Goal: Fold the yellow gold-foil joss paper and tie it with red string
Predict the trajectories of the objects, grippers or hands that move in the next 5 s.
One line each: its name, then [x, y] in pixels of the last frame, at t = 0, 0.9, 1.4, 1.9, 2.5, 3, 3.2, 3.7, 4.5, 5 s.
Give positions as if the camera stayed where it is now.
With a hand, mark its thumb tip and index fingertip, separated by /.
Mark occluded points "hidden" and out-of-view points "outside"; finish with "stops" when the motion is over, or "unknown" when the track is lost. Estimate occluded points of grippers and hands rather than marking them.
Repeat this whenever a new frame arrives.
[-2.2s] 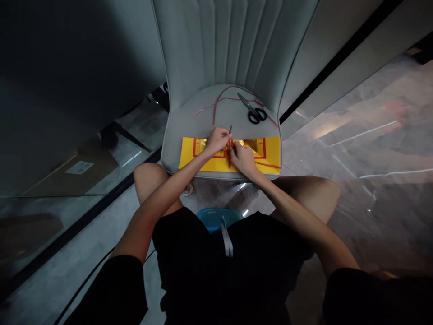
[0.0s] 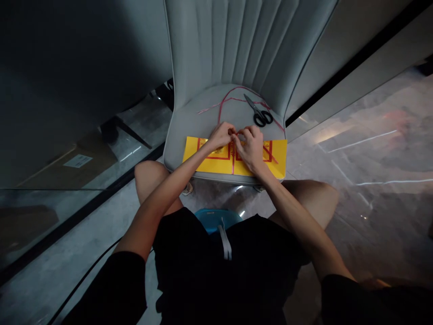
left hand: [233, 138]/[235, 138] [237, 138]/[235, 137] [234, 140]/[235, 134] [231, 139]/[233, 129] [232, 139]/[230, 131] [230, 138]/[229, 130] [230, 139]/[230, 129] [230, 140]/[232, 132] [233, 142]/[234, 141] [225, 139]/[226, 141]
right hand: [231, 134]/[234, 136] [237, 128]/[234, 134] [237, 127]/[234, 133] [234, 131]/[233, 134] [235, 132]/[232, 135] [233, 133]/[231, 141] [232, 139]/[231, 142] [234, 137]/[232, 140] [232, 135]/[232, 140] [231, 136]/[232, 138]

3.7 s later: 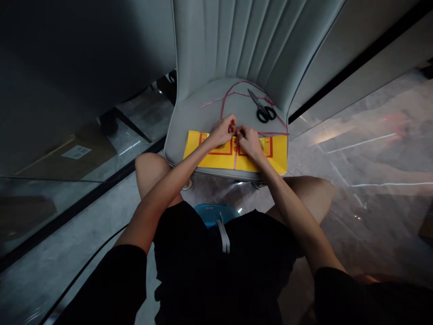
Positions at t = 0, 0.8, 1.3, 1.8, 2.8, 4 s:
left hand: [231, 135]/[234, 127] [234, 138]/[235, 136] [227, 135]/[228, 137] [222, 133]/[227, 134] [227, 134]/[230, 138] [227, 129]/[231, 136]

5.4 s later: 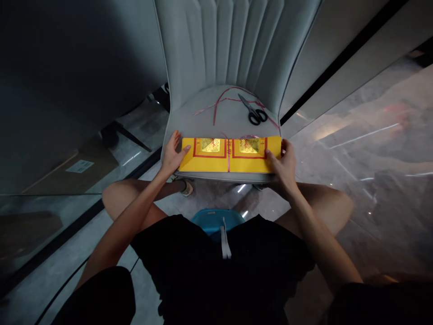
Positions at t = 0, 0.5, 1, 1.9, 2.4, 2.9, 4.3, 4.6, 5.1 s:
left hand: [191, 142]/[180, 128] [193, 143]/[184, 131] [197, 147]/[194, 135] [224, 136]/[224, 142] [227, 137]/[226, 141] [226, 137]/[226, 142] [223, 145]/[225, 144] stops
right hand: [266, 148]/[276, 140] [268, 149]/[271, 137] [272, 147]/[277, 133] [231, 140]/[228, 143] [232, 137]/[230, 140] [235, 138]/[233, 142] [231, 143]/[230, 143] stops

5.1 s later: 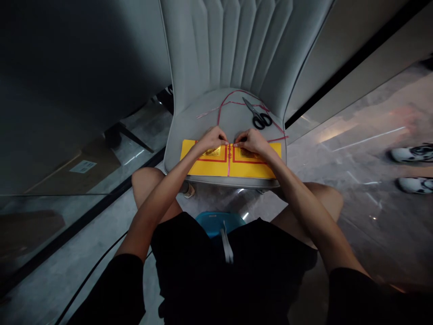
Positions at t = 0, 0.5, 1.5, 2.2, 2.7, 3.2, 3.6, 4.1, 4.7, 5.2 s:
left hand: [226, 145]/[227, 147] [227, 140]/[228, 143] [227, 140]/[228, 143] [224, 142]/[227, 144] [222, 143]/[227, 147] [233, 140]/[229, 144] [233, 140]/[231, 141] [229, 143]/[231, 141] [225, 141]/[234, 132] [230, 143]/[231, 145]
right hand: [233, 146]/[234, 147] [233, 142]/[230, 144] [232, 135]/[239, 139] [232, 131]/[238, 140] [233, 131]/[239, 140] [236, 120]/[241, 133] [235, 120]/[234, 127] [238, 143]/[236, 146] [233, 143]/[228, 144] [230, 146]/[226, 152]

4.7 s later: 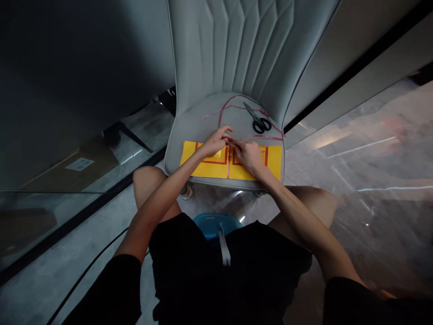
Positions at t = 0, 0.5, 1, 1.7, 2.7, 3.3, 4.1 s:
left hand: [225, 143]/[234, 134] [230, 145]/[231, 148] [227, 145]/[228, 148] [226, 145]/[232, 146] [225, 145]/[230, 145] [226, 144]/[232, 144] [227, 147]/[232, 141]

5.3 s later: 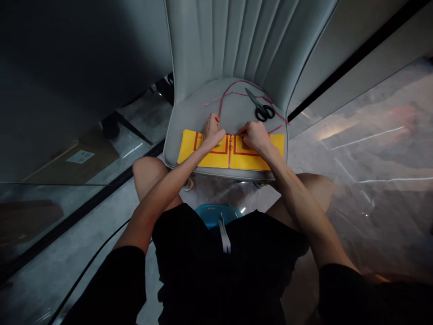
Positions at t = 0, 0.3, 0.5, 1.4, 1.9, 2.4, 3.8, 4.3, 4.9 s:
left hand: [219, 131]/[221, 121] [219, 130]/[222, 122] [228, 131]/[227, 131] [226, 134]/[229, 134] [224, 132]/[228, 135] [223, 133]/[227, 123] [225, 142]/[218, 135] [225, 147]/[220, 133] [216, 164]/[218, 133]
right hand: [244, 137]/[236, 136] [245, 138]/[236, 137] [243, 136]/[235, 136] [241, 133]/[237, 134] [236, 133]/[238, 134] [237, 135]/[237, 136] [255, 126]/[257, 125] [265, 108]/[269, 115] [263, 116]/[262, 108]

